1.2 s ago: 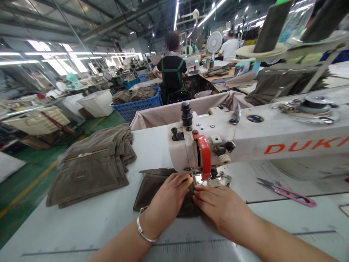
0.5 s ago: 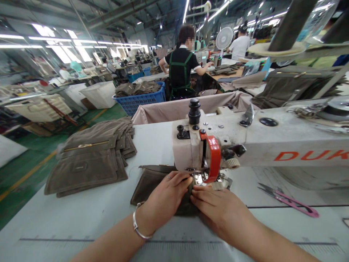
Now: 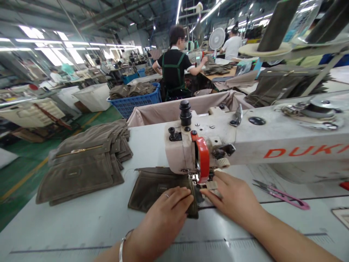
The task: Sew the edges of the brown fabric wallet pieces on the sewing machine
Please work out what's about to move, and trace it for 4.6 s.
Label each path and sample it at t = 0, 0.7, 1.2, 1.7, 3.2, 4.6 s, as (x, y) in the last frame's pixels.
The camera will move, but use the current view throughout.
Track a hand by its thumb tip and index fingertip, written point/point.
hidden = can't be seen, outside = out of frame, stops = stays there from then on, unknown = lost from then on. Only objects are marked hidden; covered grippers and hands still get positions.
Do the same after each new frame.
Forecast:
brown fabric zippered wallet piece: (164, 193) (164, 183) (166, 182) (165, 181) (168, 228) (174, 215)
left hand: (184, 208)/(196, 198) (186, 201)/(197, 192) (187, 203)/(194, 199) (191, 202)/(197, 201) (185, 188)/(191, 188) unknown
right hand: (207, 191)/(206, 189) (201, 215)/(194, 216) (207, 211)/(196, 206) (208, 211)/(196, 207) (204, 201)/(192, 193) (199, 203)/(190, 197)

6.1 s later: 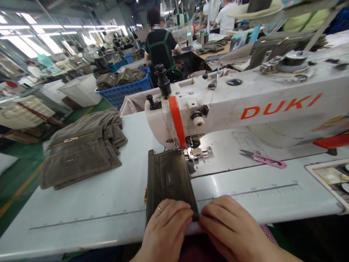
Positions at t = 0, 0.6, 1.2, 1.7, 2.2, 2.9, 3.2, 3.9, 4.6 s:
brown fabric zippered wallet piece: (170, 186) (169, 183) (167, 165) (165, 152) (160, 142) (163, 181) (163, 182) (161, 172) (159, 153)
left hand: (186, 217)/(196, 215) (190, 213)/(192, 216) (182, 191)/(189, 190) (180, 168)/(185, 169) (180, 156)/(184, 157) (180, 192)/(184, 177) (182, 201)/(188, 178) (183, 185)/(188, 175) (173, 168)/(179, 162)
right hand: (210, 226)/(202, 228) (206, 225)/(195, 218) (197, 194)/(189, 192) (194, 176)/(185, 172) (195, 169)/(187, 162) (197, 174)/(185, 172) (198, 178)/(191, 180) (201, 175)/(184, 169) (200, 157)/(200, 159)

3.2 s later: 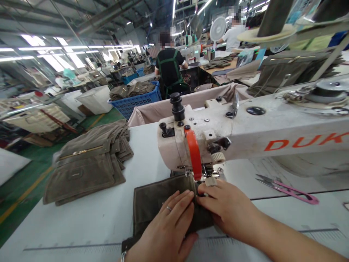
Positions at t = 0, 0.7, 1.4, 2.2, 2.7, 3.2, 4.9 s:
brown fabric zippered wallet piece: (169, 207) (167, 194) (165, 171) (163, 173) (163, 171) (164, 169) outside
left hand: (190, 233)/(197, 205) (192, 213)/(197, 201) (181, 190)/(186, 184) (192, 186)/(196, 187) (189, 182)/(191, 183) (190, 180)/(191, 181) outside/(140, 259)
right hand: (209, 204)/(200, 206) (212, 201)/(193, 192) (210, 180)/(210, 181) (202, 188)/(194, 188) (202, 185)/(196, 183) (202, 182)/(196, 181) (208, 189)/(201, 182)

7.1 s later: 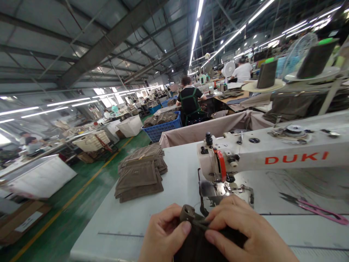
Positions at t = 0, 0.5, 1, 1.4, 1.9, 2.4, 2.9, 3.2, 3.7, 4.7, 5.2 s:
brown fabric zippered wallet piece: (201, 240) (195, 247) (193, 202) (188, 199) (197, 196) (197, 194) (196, 198) (196, 197) (196, 197) (198, 194) (197, 187)
left hand: (193, 222)/(194, 226) (197, 230)/(197, 232) (209, 185)/(207, 177) (204, 182)/(205, 181) (213, 194)/(218, 190) (213, 193)/(219, 190) (213, 199)/(220, 195) (214, 199)/(221, 196) (213, 199)/(221, 194) (222, 213)/(229, 209) (219, 208)/(226, 203)
right hand: (211, 232)/(212, 236) (217, 252)/(203, 254) (218, 205)/(215, 206) (214, 203)/(209, 202) (226, 203)/(220, 203) (227, 205)/(217, 202) (228, 209)/(218, 207) (228, 209)/(217, 205) (229, 209)/(218, 205) (235, 225)/(233, 227) (235, 218)/(227, 219)

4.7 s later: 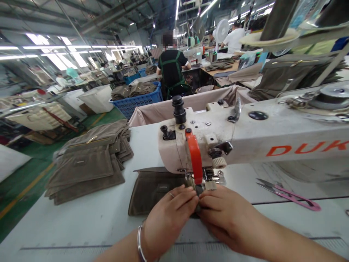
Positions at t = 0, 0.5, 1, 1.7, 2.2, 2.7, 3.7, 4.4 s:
brown fabric zippered wallet piece: (162, 193) (163, 182) (164, 183) (162, 175) (161, 162) (160, 215) (167, 225) (174, 227)
left hand: (193, 210)/(202, 202) (190, 201)/(198, 194) (191, 206)/(197, 204) (188, 199)/(196, 196) (187, 180)/(190, 181) (188, 194)/(194, 188) (145, 227)/(150, 212) outside
right hand: (206, 222)/(203, 224) (207, 214)/(197, 215) (210, 211)/(197, 207) (208, 205)/(193, 197) (203, 198)/(194, 187) (205, 198)/(193, 189) (184, 219)/(186, 229) outside

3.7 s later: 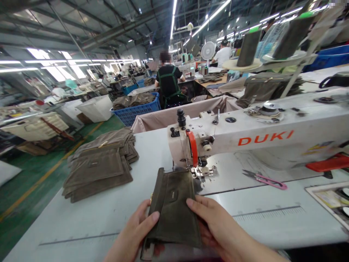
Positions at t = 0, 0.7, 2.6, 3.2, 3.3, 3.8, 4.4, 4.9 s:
brown fabric zippered wallet piece: (173, 209) (178, 210) (177, 196) (175, 178) (175, 175) (171, 160) (169, 158) (168, 196)
left hand: (155, 211)/(157, 202) (185, 247)/(196, 245) (196, 227)/(201, 229) (189, 200)/(197, 200) (189, 196)/(196, 196) (185, 179)/(191, 179) (185, 175)/(189, 175) (185, 216)/(184, 199)
right hand: (187, 200)/(188, 211) (208, 254)/(206, 259) (208, 224)/(203, 228) (202, 203)/(195, 202) (201, 200)/(194, 198) (200, 185)/(192, 179) (200, 183)/(194, 180) (202, 187)/(193, 187)

